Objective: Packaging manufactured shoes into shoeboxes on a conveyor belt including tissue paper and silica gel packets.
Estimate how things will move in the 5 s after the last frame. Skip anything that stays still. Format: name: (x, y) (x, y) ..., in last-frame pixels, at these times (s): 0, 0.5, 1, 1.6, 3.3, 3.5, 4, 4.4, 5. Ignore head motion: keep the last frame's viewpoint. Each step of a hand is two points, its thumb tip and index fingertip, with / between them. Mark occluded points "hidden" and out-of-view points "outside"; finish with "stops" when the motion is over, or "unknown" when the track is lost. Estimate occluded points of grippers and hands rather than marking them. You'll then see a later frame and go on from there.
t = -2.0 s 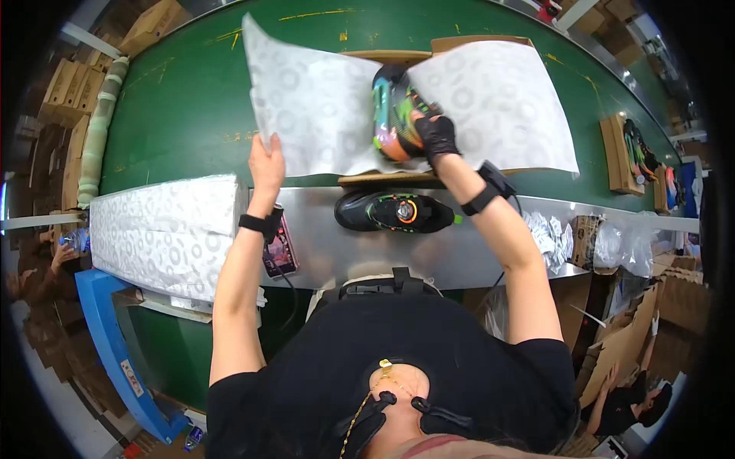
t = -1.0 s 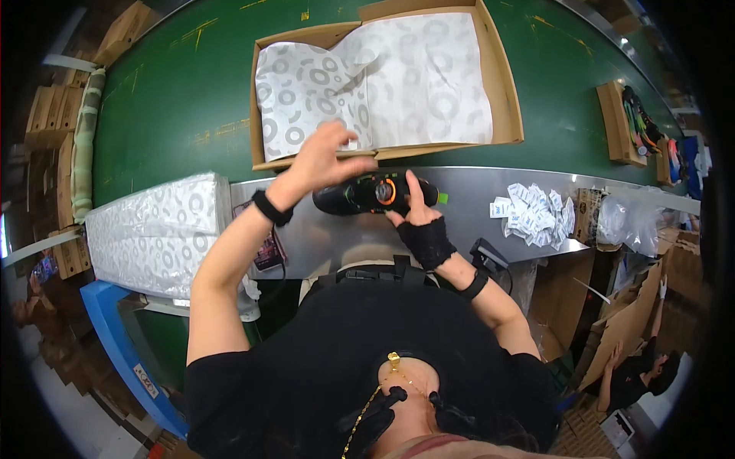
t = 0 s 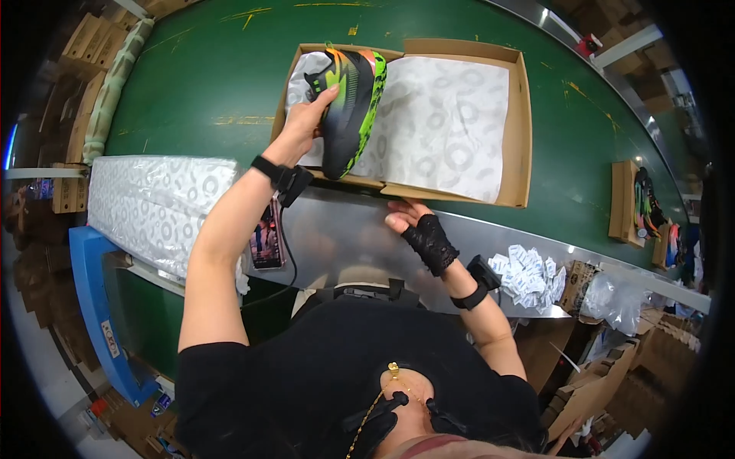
brown cardboard shoebox: (404, 119) (386, 101) (376, 121) (377, 126) (357, 279) (197, 296) (138, 373) (138, 373) hidden
left hand: (336, 91)/(338, 104) (321, 97)/(332, 104) (349, 125)/(347, 137) (362, 106)/(361, 125) (303, 283)/(304, 246) (169, 342)/(181, 327) (305, 296)/(287, 271) (378, 277)/(371, 251) (365, 270)/(359, 249)
right hand: (391, 219)/(393, 201) (446, 179)/(455, 147) (457, 187)/(442, 157) (480, 174)/(460, 136) (457, 252)/(453, 233) (437, 251)/(446, 234) (444, 256)/(455, 240) (445, 259)/(454, 244) (429, 257)/(440, 244)

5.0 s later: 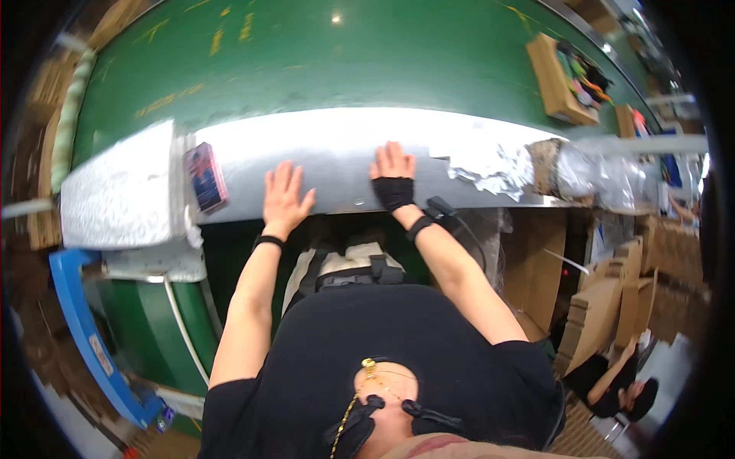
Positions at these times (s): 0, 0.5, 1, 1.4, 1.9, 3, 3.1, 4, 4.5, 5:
right hand: (376, 167)/(382, 151) (370, 169)/(374, 154) (376, 169)/(381, 155) (380, 170)/(384, 156) (384, 170)/(388, 154) (394, 171)/(396, 154) (394, 171)/(396, 154) (396, 171)/(396, 153) (386, 173)/(388, 156) (441, 154)/(442, 148)

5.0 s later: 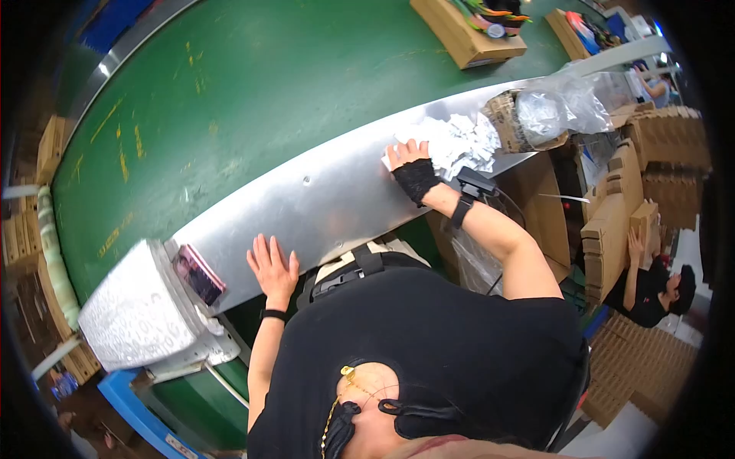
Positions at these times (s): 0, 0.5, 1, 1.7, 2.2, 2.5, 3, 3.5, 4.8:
brown cardboard shoebox: (469, 32) (469, 32) (456, 23) (379, 58) (209, 135) (130, 180) (130, 180) (130, 180) (278, 93)
black and green sneaker: (505, 9) (505, 9) (505, 9) (505, 9) (505, 9) (337, 46) (310, 70) (297, 194) (266, 213)
black and green sneaker: (485, 17) (485, 17) (485, 17) (485, 17) (485, 17) (285, 64) (291, 131) (310, 241) (257, 260)
white silica gel packet: (388, 161) (332, 180) (365, 186) (341, 186) (251, 247) (257, 249) (222, 253) (273, 195) (232, 169)
left hand: (292, 255)/(273, 239) (327, 164)/(342, 167) (362, 174)/(362, 173) (334, 192)/(336, 194) (240, 249)/(242, 253) (244, 250)/(248, 253) (208, 260)/(212, 261) (252, 203)/(251, 203) (215, 187)/(207, 178)
right hand: (395, 161)/(393, 153) (350, 175)/(345, 157) (482, 51)/(478, 59) (410, 71)/(408, 83) (281, 155)/(285, 159) (276, 76)/(298, 64) (304, 141)/(292, 123) (315, 207)/(319, 197) (410, 87)/(398, 89)

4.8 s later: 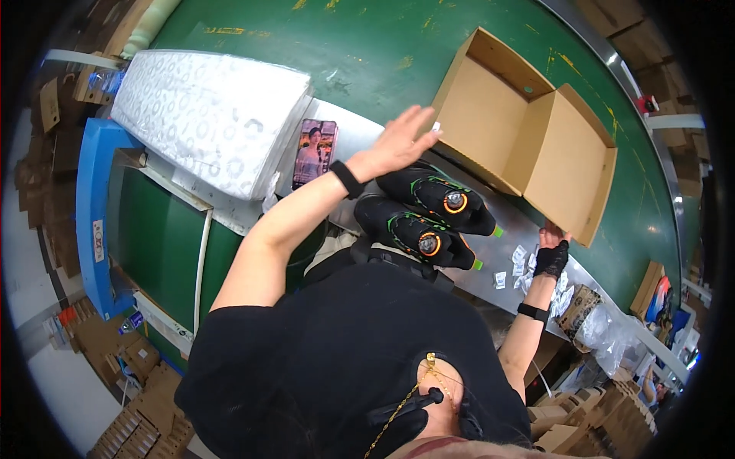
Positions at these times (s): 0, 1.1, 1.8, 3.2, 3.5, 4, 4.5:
brown cardboard shoebox: (523, 135) (505, 132) (558, 174) stops
black and green sneaker: (439, 199) (439, 199) (439, 199) (441, 182) (524, 98) (429, 128) hidden
black and green sneaker: (413, 232) (413, 232) (413, 232) (413, 232) (413, 232) (413, 232) (436, 185)
white silica gel packet: (436, 129) (420, 119) hidden hidden hidden hidden hidden
patterned tissue paper sheet: hidden (187, 117) (469, 77) (519, 110) (494, 100) (522, 93) (524, 96)
left hand: (430, 132)/(425, 114) (148, 103)/(151, 107) (505, 92)/(503, 52) (397, 76)/(392, 78) (361, 61)/(356, 60) (482, 85)/(475, 87) (481, 149)/(465, 143)
right hand: (571, 231)/(562, 220) (459, 167)/(466, 145) (603, 150)/(603, 139) (451, 246)/(457, 245) (543, 134)/(531, 144) (438, 117)/(437, 121) (448, 233)/(460, 219)

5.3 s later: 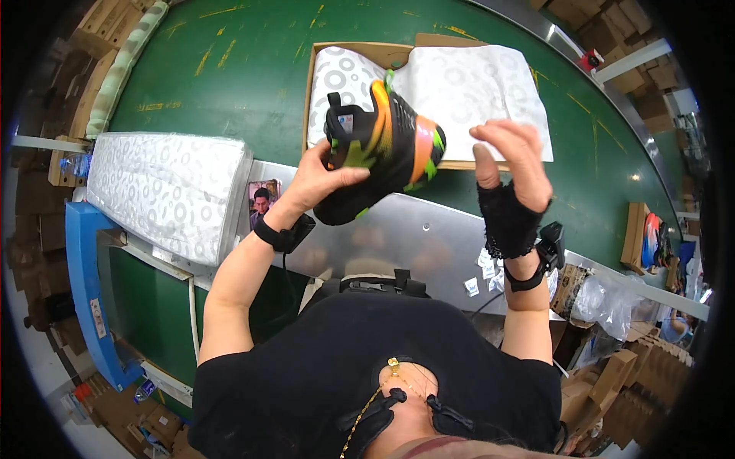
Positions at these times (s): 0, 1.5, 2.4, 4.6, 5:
brown cardboard shoebox: (413, 106) (384, 101) (425, 161) (367, 235) (364, 235)
left hand: (365, 175)/(357, 141) (351, 118)/(347, 131) (384, 175)/(377, 181) (327, 273)/(319, 275) (263, 168)/(249, 129)
right hand: (476, 148)/(483, 134) (448, 160)/(428, 129) (385, 230)/(392, 195) (365, 291)/(375, 267) (373, 297)/(377, 271)

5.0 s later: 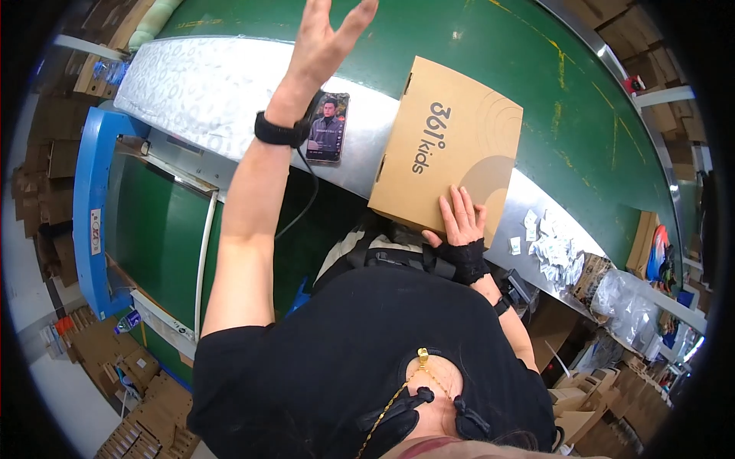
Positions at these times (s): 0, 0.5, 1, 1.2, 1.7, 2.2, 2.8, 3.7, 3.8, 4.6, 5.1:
brown cardboard shoebox: (448, 151) (450, 152) (369, 130) (208, 143) (137, 202) (137, 202) hidden hidden hidden hidden hidden
left hand: (375, 56)/(363, 25) (402, 148)/(394, 147) (285, 156)/(302, 143) (159, 208)/(175, 180) (385, 213)/(370, 166) (403, 220)/(397, 168) (398, 220)/(392, 170) (409, 222)/(421, 175) (412, 224)/(428, 178) (411, 215)/(434, 179) (418, 221)/(443, 187)
right hand: (430, 229)/(445, 197) (497, 194)/(485, 196) (472, 175)/(455, 168) (473, 179)/(485, 165) (487, 201)/(502, 190) (486, 201)/(503, 190) (482, 201)/(499, 189) (479, 199)/(497, 191) (476, 196)/(493, 190) (462, 199)/(479, 194) (432, 182)/(449, 173)

